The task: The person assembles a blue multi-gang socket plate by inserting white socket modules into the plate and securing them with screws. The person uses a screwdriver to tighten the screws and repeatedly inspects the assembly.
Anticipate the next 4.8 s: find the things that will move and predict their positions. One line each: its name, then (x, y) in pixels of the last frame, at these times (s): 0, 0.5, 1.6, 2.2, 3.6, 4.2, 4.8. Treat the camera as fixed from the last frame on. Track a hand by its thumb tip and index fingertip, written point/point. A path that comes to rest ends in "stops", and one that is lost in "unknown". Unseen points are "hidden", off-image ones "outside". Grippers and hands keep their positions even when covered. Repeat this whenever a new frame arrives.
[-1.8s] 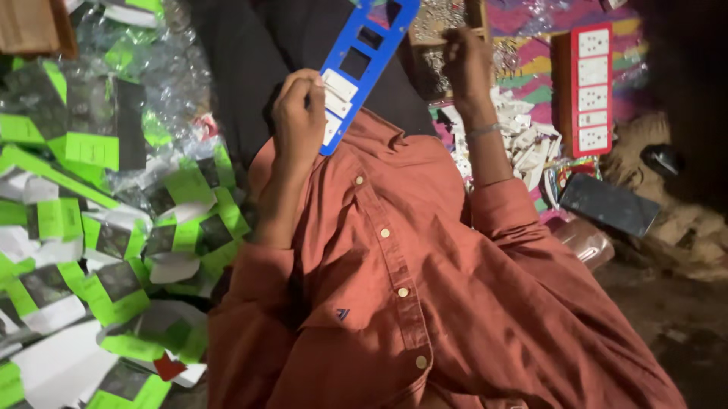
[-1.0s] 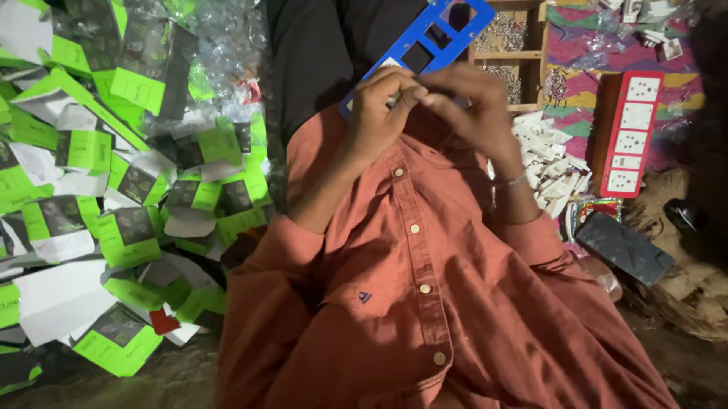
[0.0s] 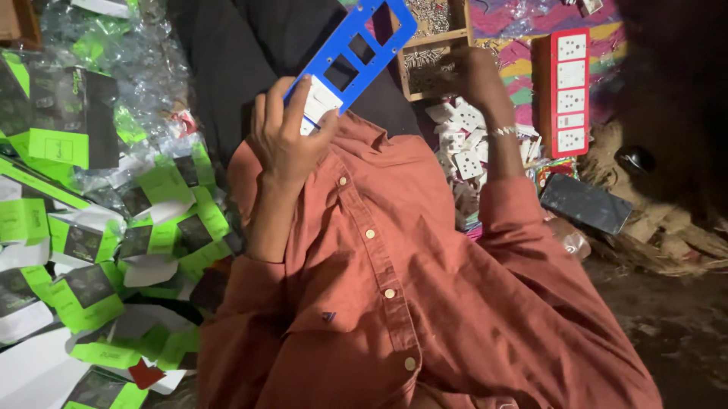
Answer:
blue socket plate with white modules: (347, 66) (353, 61) (351, 48) (354, 47) (364, 58) stops
left hand: (331, 110)/(306, 79) (335, 111)/(306, 86) (338, 107)/(310, 82) (340, 109)/(317, 80) (343, 100)/(326, 80) stops
right hand: (442, 76)/(442, 62) (427, 62)/(426, 52) (351, 82)/(349, 73) (325, 79)/(328, 52) (342, 86)/(344, 54) (343, 82)/(349, 55) (351, 79)/(347, 53)

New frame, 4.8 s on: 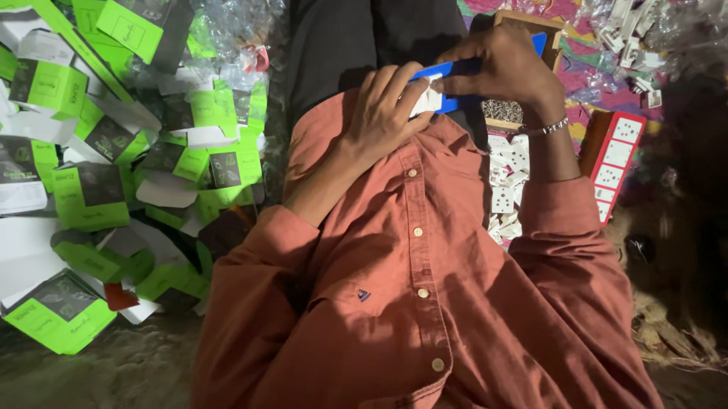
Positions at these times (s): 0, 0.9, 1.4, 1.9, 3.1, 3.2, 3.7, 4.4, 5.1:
blue socket plate with white modules: (466, 77) (464, 70) (394, 28) (394, 25) (412, 33) (412, 33) (411, 34) (413, 34) (390, 26)
left hand: (425, 107)/(422, 78) (426, 113)/(427, 64) (390, 67)/(384, 33) (377, 64)/(411, 49) (387, 66)/(412, 66) (387, 66)/(411, 68) (384, 65)/(409, 69) (387, 63)/(412, 68) (364, 67)/(389, 62)
right hand: (440, 88)/(446, 63) (578, 10)/(585, 18) (485, 45)/(492, 38) (516, 29)/(523, 31) (423, 68)/(428, 60) (422, 68)/(429, 61) (419, 73)/(427, 62) (424, 72)/(424, 60) (403, 75)/(415, 70)

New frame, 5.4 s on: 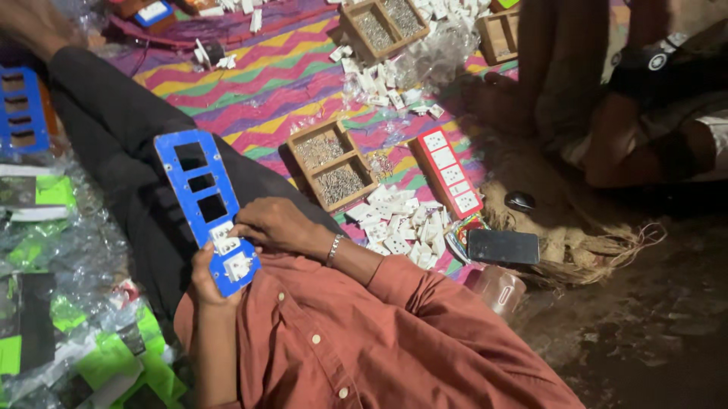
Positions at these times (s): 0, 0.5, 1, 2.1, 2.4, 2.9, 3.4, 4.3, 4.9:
left hand: (206, 245)/(230, 223) (198, 247)/(217, 225) (199, 246)/(215, 224) (200, 246)/(218, 224) (201, 246)/(220, 223) (202, 243)/(223, 224) (202, 243)/(227, 226) stops

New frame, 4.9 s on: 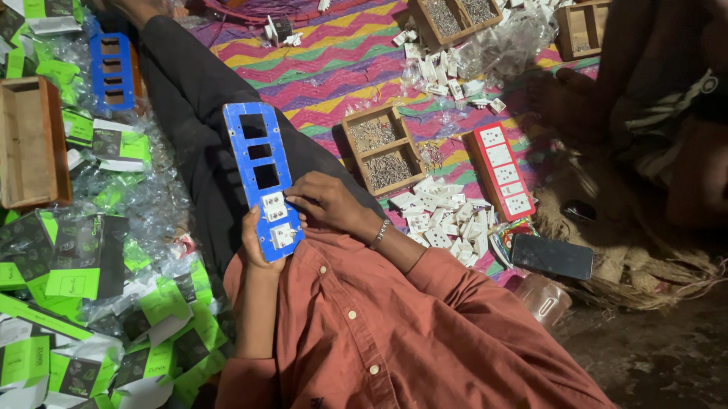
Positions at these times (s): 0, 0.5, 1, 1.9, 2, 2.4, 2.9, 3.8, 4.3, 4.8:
blue socket plate with white modules: (264, 180) (266, 180) (269, 180) (268, 180) (268, 180) (281, 176) (279, 178) (283, 178) (282, 178) (277, 176)
left hand: (252, 207)/(284, 196) (254, 209)/(283, 197) (260, 209)/(285, 197) (259, 207)/(279, 197) (260, 208)/(277, 198) (274, 209)/(287, 201) stops
right hand: (292, 202)/(288, 193) (290, 201)/(293, 195) (289, 199)/(296, 196) (290, 202)/(293, 194) (289, 202)/(293, 193) (294, 194)/(310, 198) (297, 199)/(298, 193) (298, 197)/(305, 194) (298, 197)/(302, 194) (325, 174)/(319, 175)

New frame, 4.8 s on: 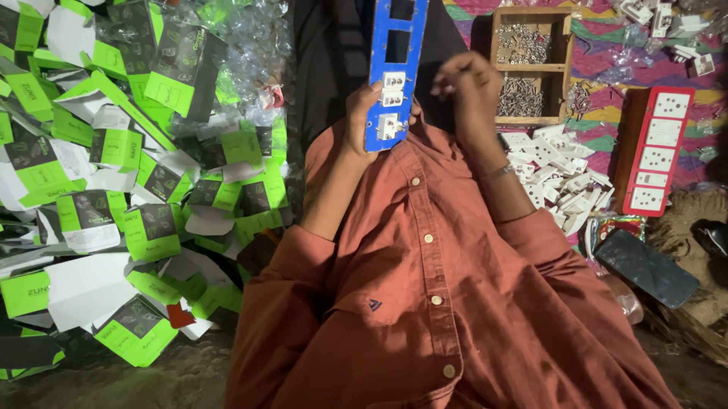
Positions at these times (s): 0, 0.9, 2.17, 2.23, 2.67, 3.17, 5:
blue socket plate with white modules: (397, 51) (400, 48) (412, 53) (426, 58) (411, 51) (414, 51) (405, 45)
left hand: (377, 83)/(406, 85) (384, 86)/(399, 66) (398, 95)/(402, 72) (403, 102)/(408, 74) (394, 102)/(398, 62) (397, 105)/(399, 63) (391, 97)/(393, 58)
right hand: (450, 69)/(443, 68) (422, 78)/(419, 80) (549, 84)/(550, 96) (548, 83)/(549, 96) (594, 70)/(592, 73) (488, 37)/(497, 28) (512, 24)/(514, 19)

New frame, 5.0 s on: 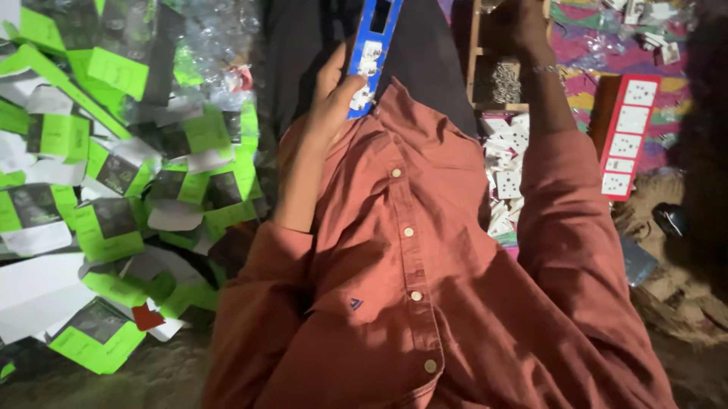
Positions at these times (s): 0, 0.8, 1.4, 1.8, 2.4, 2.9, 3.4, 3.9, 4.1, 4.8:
blue socket plate with white modules: (378, 25) (377, 18) (374, 17) (367, 19) (346, 13) (340, 9) (337, 10) (367, 20) stops
left hand: (364, 80)/(365, 38) (366, 79)/(368, 35) (366, 78)/(367, 38) (364, 80)/(361, 44) (354, 82)/(347, 43) (347, 87)/(340, 38) (349, 86)/(339, 35) (367, 85)/(354, 29) stops
right hand: (486, 5)/(489, 0) (393, 49)/(395, 37) (396, 59)/(396, 46) (387, 61)/(385, 44) (369, 58)/(378, 54) (364, 59)/(378, 58) (375, 59)/(383, 43) (388, 60)/(390, 48) (385, 56)/(393, 54) (382, 56)/(395, 51)

